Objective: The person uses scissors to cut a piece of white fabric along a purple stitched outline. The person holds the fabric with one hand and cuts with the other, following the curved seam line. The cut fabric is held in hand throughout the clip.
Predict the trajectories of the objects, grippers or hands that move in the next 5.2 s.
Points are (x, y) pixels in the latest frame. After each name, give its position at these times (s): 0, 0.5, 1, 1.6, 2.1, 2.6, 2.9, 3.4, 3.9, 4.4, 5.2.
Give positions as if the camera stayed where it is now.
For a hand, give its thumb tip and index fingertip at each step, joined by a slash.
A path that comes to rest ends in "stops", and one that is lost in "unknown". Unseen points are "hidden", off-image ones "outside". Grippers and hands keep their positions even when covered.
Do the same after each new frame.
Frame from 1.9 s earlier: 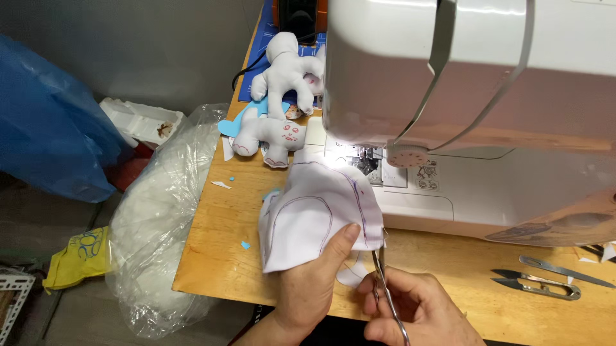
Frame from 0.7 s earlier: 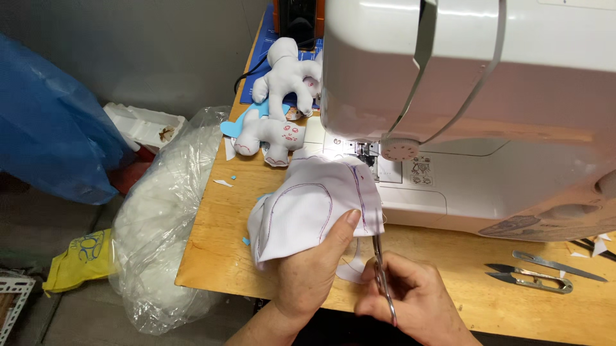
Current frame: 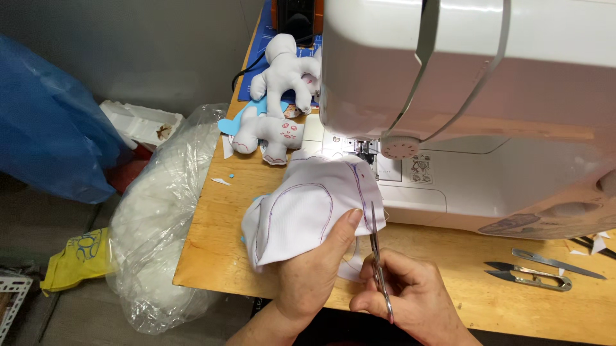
white fabric with purple stitched outline: (316, 207) (313, 204) (316, 210) (315, 220) (313, 216) (313, 229) (312, 233) (303, 231) (307, 229) stops
silver scissors: (376, 255) (376, 251) (382, 252) (376, 257) (372, 263) (370, 275) (370, 270) (367, 270) (368, 266) (370, 261) (372, 256)
left hand: (356, 214)/(340, 233) (354, 212)/(342, 207) (360, 223)/(334, 205) (358, 240)/(326, 209) (350, 246)/(325, 212) (350, 263)/(325, 229) (349, 269)/(323, 232) (321, 263)/(285, 220) (325, 248)/(299, 215) (320, 245)/(295, 218) (324, 248)/(296, 213)
right hand: (349, 306)/(371, 293) (352, 298)/(370, 300) (361, 310)/(377, 294) (351, 309)/(377, 298) (347, 315)/(376, 310) (349, 341)/(367, 319) (343, 333)/(363, 311) (341, 323)/(361, 315) (345, 326)/(363, 307) (344, 315)/(368, 312) (350, 311)/(371, 310)

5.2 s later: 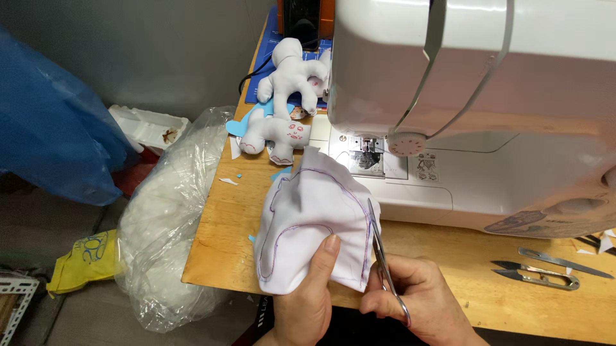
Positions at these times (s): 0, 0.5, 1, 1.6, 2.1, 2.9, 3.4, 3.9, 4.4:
left hand: (333, 242)/(305, 208) (329, 226)/(309, 192) (334, 234)/(311, 201) (340, 239)/(318, 204) (334, 234)/(313, 198) (339, 237)/(319, 201) (343, 244)/(331, 214) (340, 245)/(326, 208) (339, 237)/(320, 206)
right hand: (357, 307)/(379, 306) (348, 310)/(377, 310) (349, 311)/(373, 306) (350, 317)/(371, 296) (352, 309)/(380, 307) (354, 312)/(383, 305) (370, 318)/(372, 296) (357, 310)/(383, 305) (352, 318)/(373, 296)

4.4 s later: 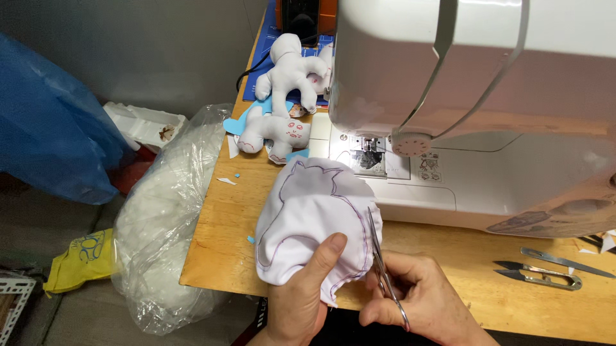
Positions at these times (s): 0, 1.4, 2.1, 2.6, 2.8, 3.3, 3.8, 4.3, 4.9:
left hand: (342, 241)/(322, 208) (342, 243)/(329, 224) (339, 246)/(333, 228) (342, 249)/(335, 230) (342, 247)/(335, 230) (345, 254)/(335, 256) (338, 254)/(333, 230) (337, 244)/(321, 208) (329, 243)/(314, 207)
right hand: (355, 322)/(376, 299) (357, 315)/(374, 302) (359, 313)/(386, 308) (363, 318)/(386, 301) (362, 315)/(395, 305) (388, 326)/(377, 303) (377, 320)/(394, 304) (376, 329)/(385, 304) (376, 323)/(398, 305)

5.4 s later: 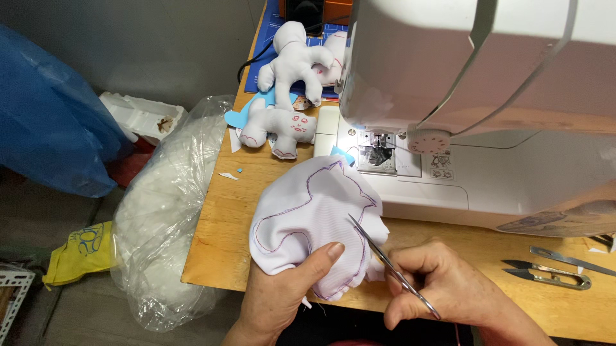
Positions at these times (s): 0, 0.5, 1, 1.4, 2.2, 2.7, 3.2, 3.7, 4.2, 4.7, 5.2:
white fabric with purple stitched outline: (318, 225) (331, 228) (326, 235) (326, 230) (337, 223) (342, 231) (341, 237) stops
left hand: (338, 249)/(320, 205) (356, 261)/(333, 217) (351, 265)/(331, 214) (348, 262)/(329, 213) (326, 243)/(319, 178) (355, 235)/(317, 177) (356, 237)/(328, 202) (359, 240)/(332, 202) (353, 239)/(330, 196) (353, 240)/(333, 199) (356, 245)/(336, 196)
right hand: (386, 325)/(409, 302) (373, 315)/(395, 301) (396, 335)/(408, 305) (394, 325)/(404, 299) (384, 332)/(406, 307) (371, 326)/(381, 302) (371, 331)/(371, 310) (368, 317)/(369, 304) (373, 319)/(375, 307) (379, 329)/(390, 308) (387, 323)/(390, 304)

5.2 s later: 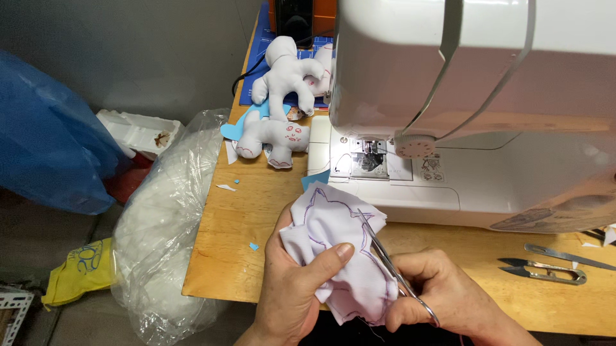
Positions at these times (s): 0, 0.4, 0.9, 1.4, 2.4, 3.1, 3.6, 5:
white fabric with purple stitched outline: (338, 246) (335, 245) (340, 252) (337, 251) (349, 254) (356, 255) (355, 256) (356, 248)
silver scissors: (383, 254) (383, 252) (383, 253) (383, 255) (389, 251) (389, 246) (388, 243) (400, 232)
left hand: (350, 250)/(329, 203) (346, 250)/(327, 204) (354, 258)/(335, 205) (342, 251)/(332, 207) (362, 245)/(351, 230) (362, 240)/(350, 239) (360, 241)/(349, 242) (357, 226)/(356, 216)
right hand: (385, 326)/(388, 307) (387, 327)/(402, 308) (390, 327)/(395, 308) (391, 332)/(402, 310) (384, 324)/(392, 305) (372, 313)/(398, 303) (381, 318)/(391, 307) (387, 288)/(396, 292)

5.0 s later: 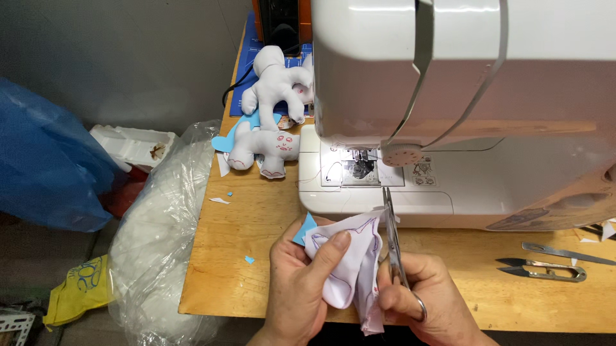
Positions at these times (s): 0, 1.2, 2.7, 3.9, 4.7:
white fabric with purple stitched outline: (346, 260) (348, 249) (288, 220) (292, 209) (285, 215)
silver scissors: (393, 240) (441, 220) (362, 253) (375, 240) (370, 244)
left hand: (347, 238)/(346, 228) (312, 266)/(302, 268) (328, 209)/(359, 219) (335, 218)/(316, 191) (338, 217)/(316, 191)
right hand: (381, 299)/(392, 301) (389, 251)/(401, 246) (349, 333)/(345, 236) (379, 315)/(364, 286) (382, 325)/(357, 287)

